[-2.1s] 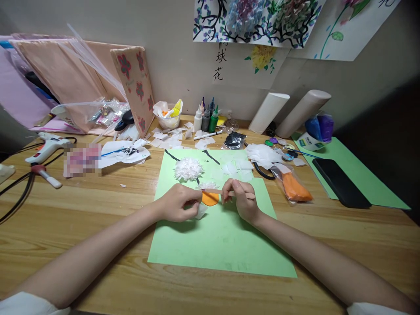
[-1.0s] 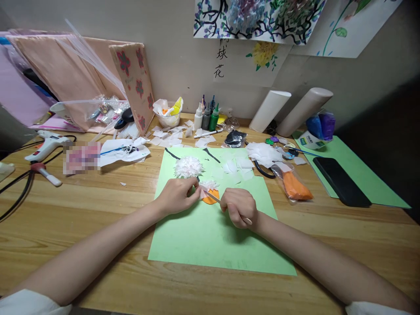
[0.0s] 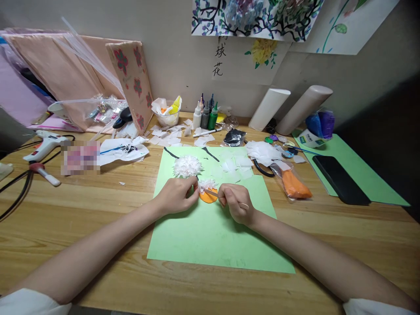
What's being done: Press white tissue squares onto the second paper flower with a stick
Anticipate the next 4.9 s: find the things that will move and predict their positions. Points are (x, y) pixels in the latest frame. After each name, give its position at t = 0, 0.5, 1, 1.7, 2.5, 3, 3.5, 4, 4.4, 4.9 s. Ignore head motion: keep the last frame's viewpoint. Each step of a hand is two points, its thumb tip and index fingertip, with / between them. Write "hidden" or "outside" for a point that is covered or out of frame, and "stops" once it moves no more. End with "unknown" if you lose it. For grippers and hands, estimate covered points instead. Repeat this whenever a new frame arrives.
wooden craft stick: (226, 199) (234, 196) (227, 169) (229, 185) (226, 192) (226, 188) (223, 202) (223, 192) (224, 198) (223, 191)
white tissue square: hidden hidden (217, 172) (208, 202) (206, 200) (203, 192) (202, 192) hidden hidden hidden
left hand: (198, 190)/(196, 191) (198, 189)/(194, 193) (194, 181)/(190, 189) (201, 204)/(201, 203) (199, 197)/(196, 200) (198, 189)/(195, 190) stops
right hand: (226, 188)/(226, 206) (237, 185)/(235, 204) (224, 175)/(225, 175) (226, 189)/(216, 184) (225, 190)/(214, 193) (227, 184)/(216, 186) (220, 204)/(211, 200) (218, 191)/(211, 194) (218, 197)/(209, 198) (218, 189)/(210, 192)

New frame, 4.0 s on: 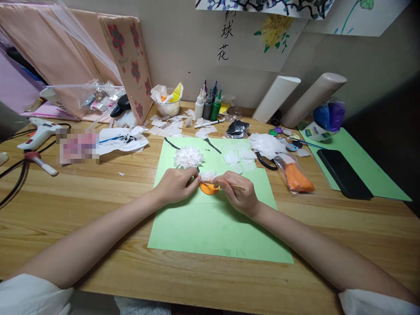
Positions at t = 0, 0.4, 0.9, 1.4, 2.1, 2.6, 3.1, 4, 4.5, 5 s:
wooden craft stick: (225, 184) (226, 190) (225, 183) (226, 188) (240, 151) (240, 154) (251, 154) (237, 208) (235, 203) (232, 206)
white tissue square: hidden hidden hidden hidden (231, 155) (232, 157) (233, 163) (211, 182) stops
right hand: (221, 183)/(212, 186) (220, 189)/(211, 190) (221, 181)/(211, 184) (221, 185)/(211, 187) (236, 154)/(229, 150) (234, 160)/(232, 157) (237, 160)/(242, 158) (243, 214)/(237, 217) (237, 205)/(236, 212) (230, 208)/(232, 212)

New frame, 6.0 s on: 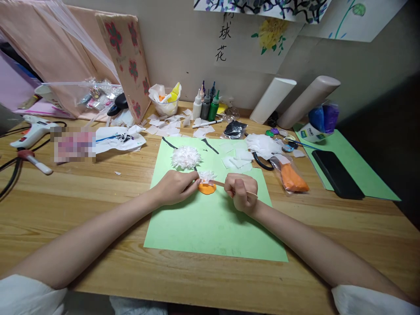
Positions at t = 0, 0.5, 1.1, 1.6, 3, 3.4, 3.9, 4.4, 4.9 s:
wooden craft stick: (232, 186) (232, 177) (230, 186) (232, 187) (227, 202) (228, 192) (243, 164) (237, 157) (219, 177)
white tissue square: hidden hidden hidden hidden hidden hidden hidden (224, 161) (205, 181)
right hand: (237, 178)/(234, 198) (235, 164)/(231, 189) (231, 174)/(229, 195) (234, 179)/(229, 198) (226, 202)/(228, 209) (227, 183)/(226, 198) (242, 159)/(237, 172) (230, 162)/(231, 163) (208, 188)/(215, 185)

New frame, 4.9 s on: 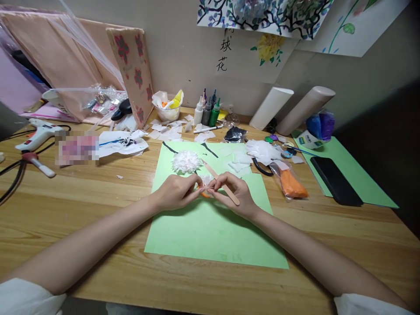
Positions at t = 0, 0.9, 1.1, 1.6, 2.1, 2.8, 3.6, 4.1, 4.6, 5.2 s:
wooden craft stick: (220, 182) (228, 204) (227, 200) (231, 179) (235, 199) (242, 161) (232, 172) (237, 173) (244, 174) (240, 177)
white tissue square: hidden hidden hidden hidden hidden (234, 166) (212, 181) (215, 184) (216, 186) (212, 184)
left hand: (201, 190)/(200, 186) (202, 186)/(198, 185) (199, 182)/(194, 187) (199, 182)/(191, 189) stops
right hand: (210, 193)/(216, 190) (225, 198)/(225, 212) (223, 193)/(224, 208) (231, 164)/(230, 188) (235, 193)/(234, 208) (236, 165)/(238, 166) (220, 180)/(231, 178) (248, 166)/(232, 180) (248, 154)/(247, 180) (244, 160)/(238, 185)

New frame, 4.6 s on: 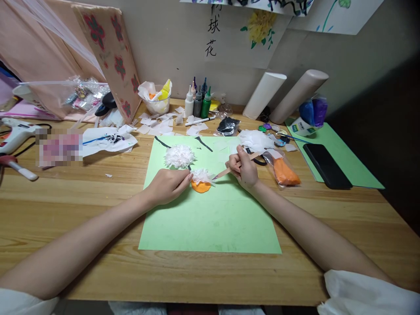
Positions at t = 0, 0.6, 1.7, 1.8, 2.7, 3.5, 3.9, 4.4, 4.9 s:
wooden craft stick: (236, 165) (232, 169) (229, 175) (229, 174) (231, 178) (244, 162) (247, 163) (223, 164) (236, 166)
white tissue square: hidden hidden hidden hidden hidden (234, 161) (234, 161) (209, 169) (207, 172)
right hand: (239, 145)/(239, 171) (235, 151)/(231, 177) (227, 160)/(229, 184) (226, 158)/(230, 183) (226, 167)/(228, 186) (235, 172)/(235, 163) (241, 168)/(239, 169) (216, 174)/(214, 166) (239, 152)/(229, 173)

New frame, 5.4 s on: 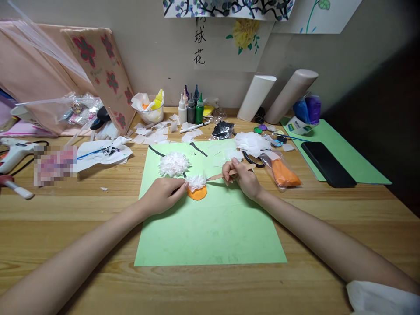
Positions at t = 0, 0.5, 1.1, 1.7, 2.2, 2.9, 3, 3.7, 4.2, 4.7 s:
wooden craft stick: (231, 172) (239, 167) (238, 171) (219, 178) (216, 177) (218, 180) (217, 181) (220, 177) (222, 179) (225, 178)
white tissue square: (203, 180) (212, 181) (212, 185) (208, 186) (206, 185) (206, 187) (205, 188) (211, 189) (214, 194) (218, 196)
right hand: (233, 158)/(227, 181) (243, 149)/(237, 174) (238, 156)/(234, 180) (212, 187)/(216, 182) (210, 189)/(214, 182) (212, 191)/(214, 186) (210, 194)/(211, 186) (211, 184)/(215, 181) (217, 189)/(222, 184) (219, 192)/(226, 185)

